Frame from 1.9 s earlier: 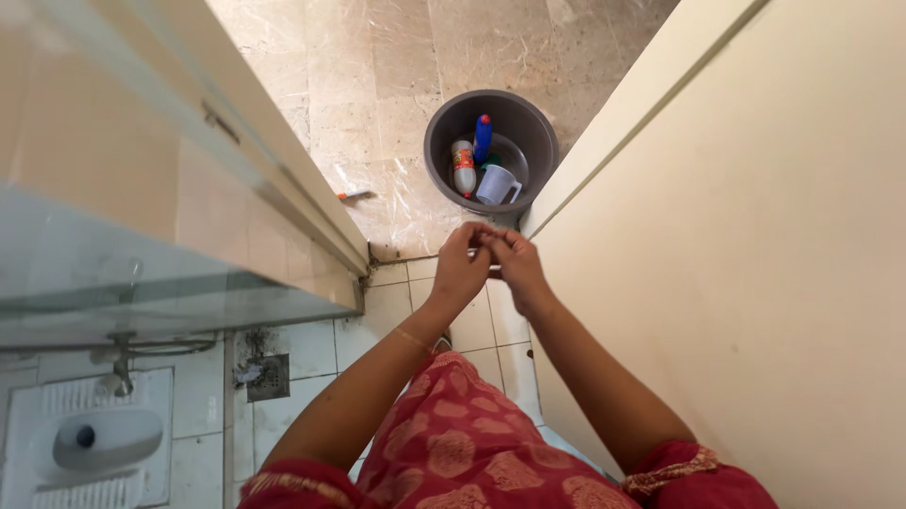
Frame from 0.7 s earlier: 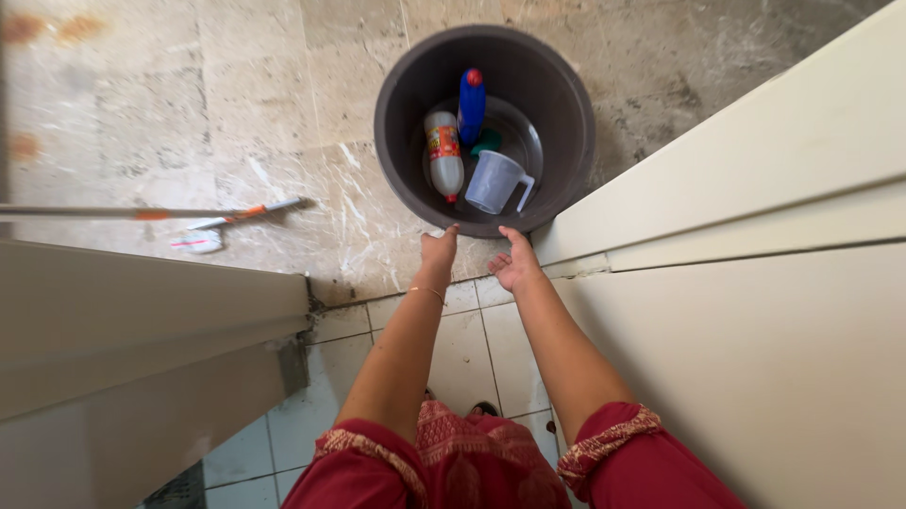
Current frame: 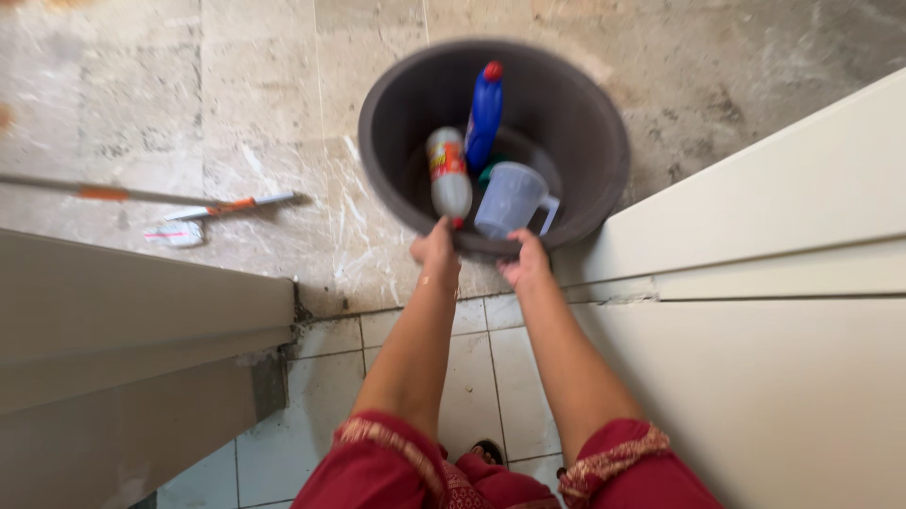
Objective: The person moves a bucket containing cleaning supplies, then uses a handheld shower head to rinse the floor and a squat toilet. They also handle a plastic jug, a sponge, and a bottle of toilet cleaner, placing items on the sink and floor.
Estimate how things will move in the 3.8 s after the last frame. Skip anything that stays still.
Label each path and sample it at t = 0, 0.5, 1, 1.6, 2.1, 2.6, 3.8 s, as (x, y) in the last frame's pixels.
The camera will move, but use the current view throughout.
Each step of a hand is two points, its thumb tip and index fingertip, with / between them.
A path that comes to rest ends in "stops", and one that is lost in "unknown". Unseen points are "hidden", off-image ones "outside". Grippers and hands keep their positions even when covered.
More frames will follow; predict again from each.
dark grey plastic tub: (494, 147) (505, 170) (568, 189) (540, 191) (451, 232) (213, 390) outside
translucent plastic jug: (510, 199) (532, 209) (592, 232) (574, 238) (513, 258) (284, 379) outside
white bottle with red cap: (449, 174) (454, 188) (512, 196) (476, 208) (414, 262) (198, 430) outside
blue toilet cleaner bottle: (484, 116) (482, 108) (583, 130) (548, 122) (414, 186) outside outside
green scouring pad: (488, 171) (514, 151) hidden hidden hidden hidden hidden
left hand: (448, 218)/(439, 228) (462, 284)/(456, 288) (456, 264)/(448, 259) (429, 298)/(418, 307) (370, 381)/(372, 383) outside outside
right hand: (512, 233)/(513, 233) (546, 278)/(545, 272) (601, 305)/(596, 303) (603, 318)/(605, 320) (568, 331)/(565, 326) (392, 432)/(395, 416) outside

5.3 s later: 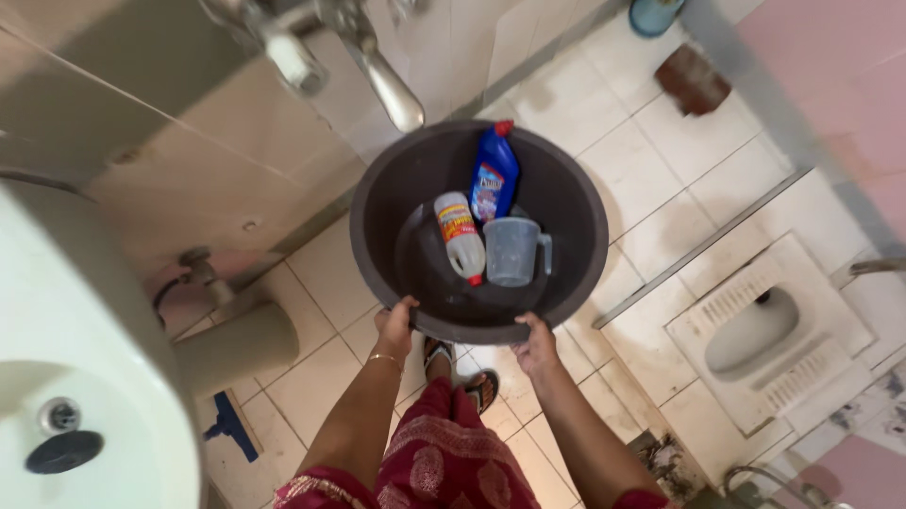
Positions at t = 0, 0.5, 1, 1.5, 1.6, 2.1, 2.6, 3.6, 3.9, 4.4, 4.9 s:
translucent plastic jug: (512, 252) (498, 248) (509, 248) (513, 249) (514, 250) (514, 242) (500, 249) (490, 264) (534, 235) (638, 289) outside
blue toilet cleaner bottle: (494, 174) (477, 181) (486, 183) (488, 206) stops
left hand: (413, 297)/(408, 297) (421, 296)/(415, 296) (444, 322)/(432, 325) (446, 329)/(440, 334) (444, 327)/(425, 334) (469, 312)/(464, 299) (474, 351)/(476, 339) (481, 289)/(469, 262) (533, 283)/(534, 265) (601, 346)/(632, 312) outside
right hand: (520, 316)/(521, 313) (508, 303)/(510, 300) (525, 321)/(526, 314) (529, 326)/(535, 326) (537, 321)/(562, 316) (503, 251)/(513, 231) (500, 264)/(503, 229) (493, 303)/(498, 293) (530, 278)/(538, 270) (622, 324)/(652, 308) outside

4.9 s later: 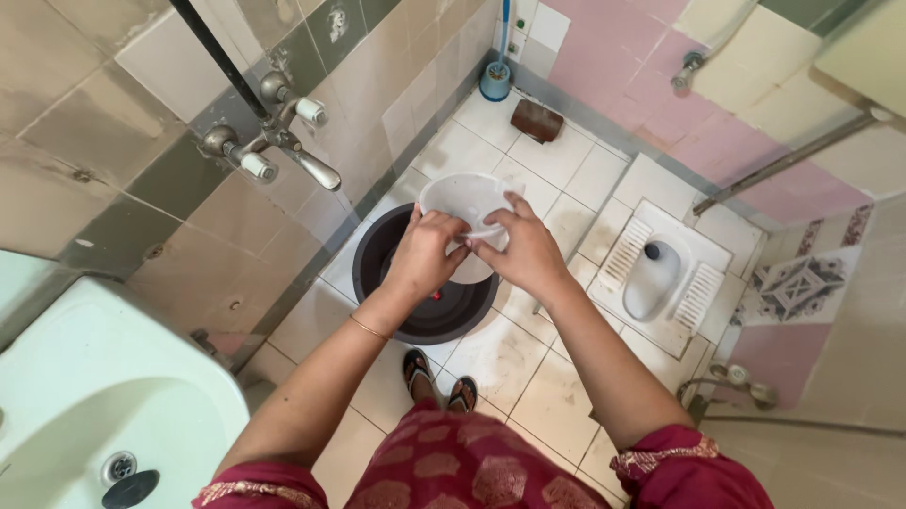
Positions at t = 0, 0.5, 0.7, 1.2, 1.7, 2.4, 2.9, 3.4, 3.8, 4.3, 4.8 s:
translucent plastic jug: (466, 216) (481, 230) (467, 234) (466, 248) (363, 299) (40, 376) (5, 384) (10, 380) (40, 330) stops
left hand: (467, 250)/(465, 234) (483, 268)/(456, 239) (459, 276)/(432, 248) (440, 317)/(415, 281) (314, 394)/(276, 363) outside outside outside (72, 342)/(19, 310) (307, 244)/(300, 197) (373, 235)/(371, 197)
right hand: (469, 246)/(485, 222) (483, 269)/(509, 255) (461, 278)/(486, 264) (457, 328)/(469, 301) (380, 383)/(384, 352) (22, 444)/(7, 417) outside outside (93, 318)/(48, 303) (321, 240)/(312, 199) (383, 233)/(377, 204)

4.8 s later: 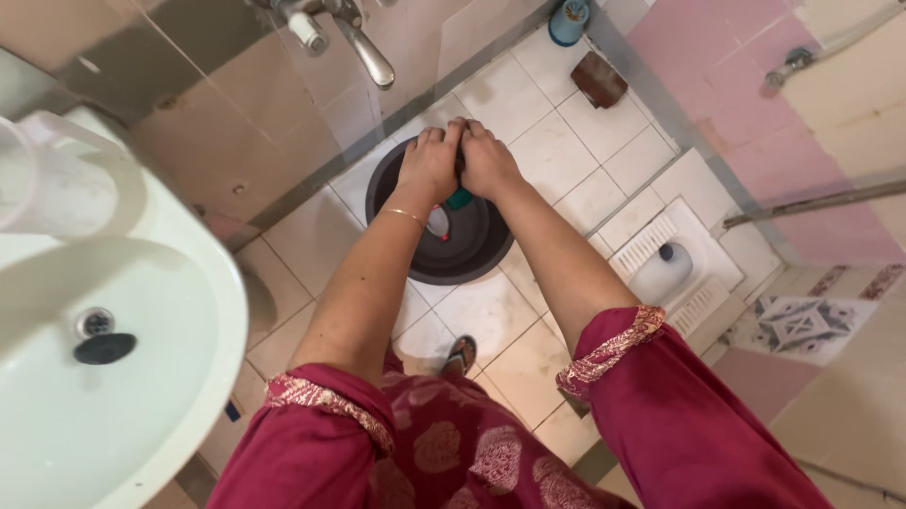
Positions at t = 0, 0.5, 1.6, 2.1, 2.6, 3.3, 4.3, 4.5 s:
white bottle with red cap: (439, 223) (439, 223) (439, 223) (428, 192) (432, 184) (417, 189) (227, 315) (121, 397)
blue toilet cleaner bottle: (445, 175) (445, 175) (445, 175) (445, 175) (445, 175) (434, 188) (264, 219) (168, 278)
left hand: (452, 167)/(460, 120) (434, 177)/(437, 135) (415, 234)/(424, 217) (435, 227)/(445, 213) (430, 207)/(427, 183) (426, 206)/(409, 187) (253, 258)/(198, 239) (152, 318)/(79, 312)
right hand: (462, 167)/(461, 130) (444, 172)/(443, 146) (436, 244)/(451, 227) (435, 244)/(444, 232) (447, 193)/(461, 166) (433, 200)/(441, 180) (272, 241)/(260, 189) (176, 295)/(150, 239)

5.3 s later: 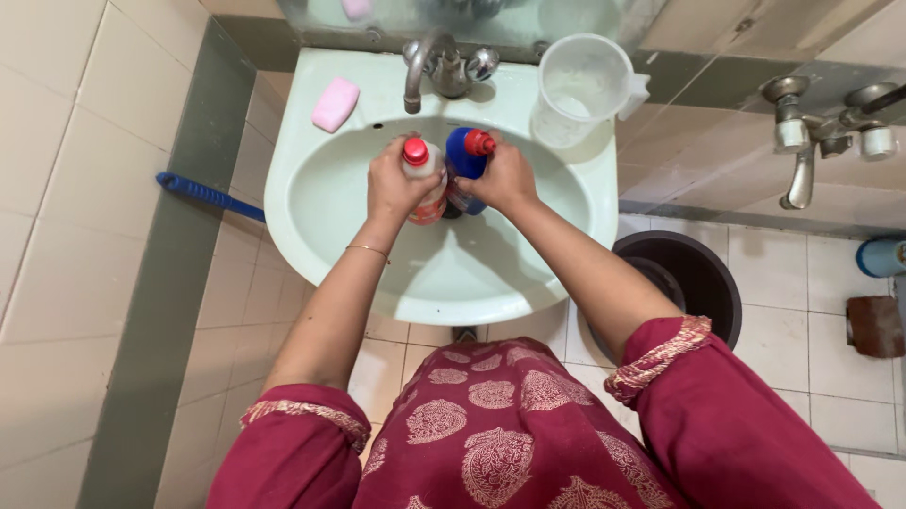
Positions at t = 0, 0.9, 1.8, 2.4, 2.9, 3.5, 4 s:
white bottle with red cap: (422, 180) (417, 165) (430, 165) (438, 165) stops
blue toilet cleaner bottle: (467, 164) (463, 161) (466, 156) (478, 161) (490, 151) stops
left hand: (440, 172)/(418, 137) (425, 158)/(415, 120) (460, 151)/(446, 103) (483, 144)/(481, 110) (578, 200)/(591, 171) (809, 322)/(842, 305) (871, 383)/outside
right hand: (458, 183)/(481, 141) (453, 169)/(472, 134) (465, 150)/(479, 96) (488, 150)/(490, 114) (597, 203)/(598, 180) (832, 344)/(853, 320) (899, 409)/outside

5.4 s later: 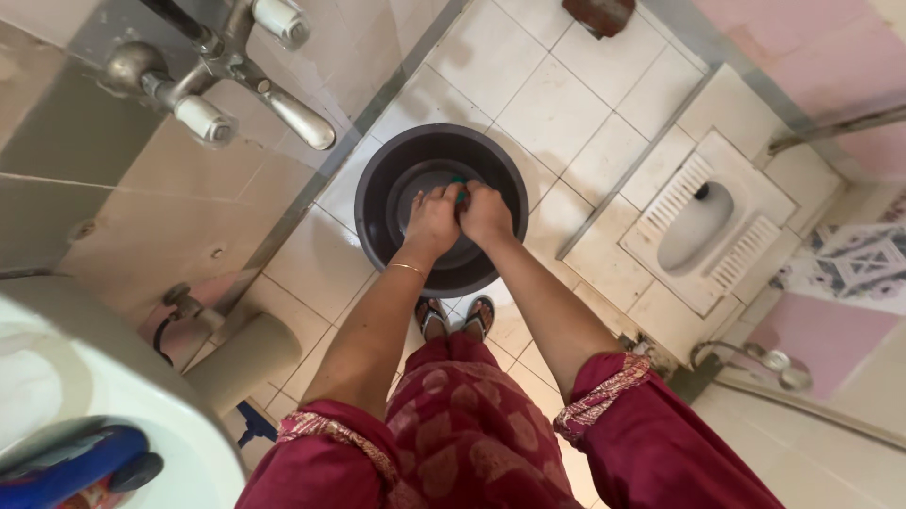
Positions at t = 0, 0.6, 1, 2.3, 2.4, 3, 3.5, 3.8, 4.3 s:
green scouring pad: (462, 198) (462, 198) (450, 205) (434, 204) (419, 193) (294, 222) (145, 356) (107, 363) (85, 352)
left hand: (455, 209)/(461, 187) (429, 212)/(432, 193) (428, 227)/(433, 214) (406, 213)/(406, 207) (395, 203)/(395, 196) (237, 293)/(188, 294) (42, 470)/(34, 461) outside outside
right hand: (464, 203)/(466, 195) (449, 215)/(449, 200) (447, 229)/(430, 210) (420, 218)/(418, 210) (416, 204)/(416, 188) (272, 249)/(267, 228) (83, 405)/(76, 384) (35, 421)/(23, 406) outside

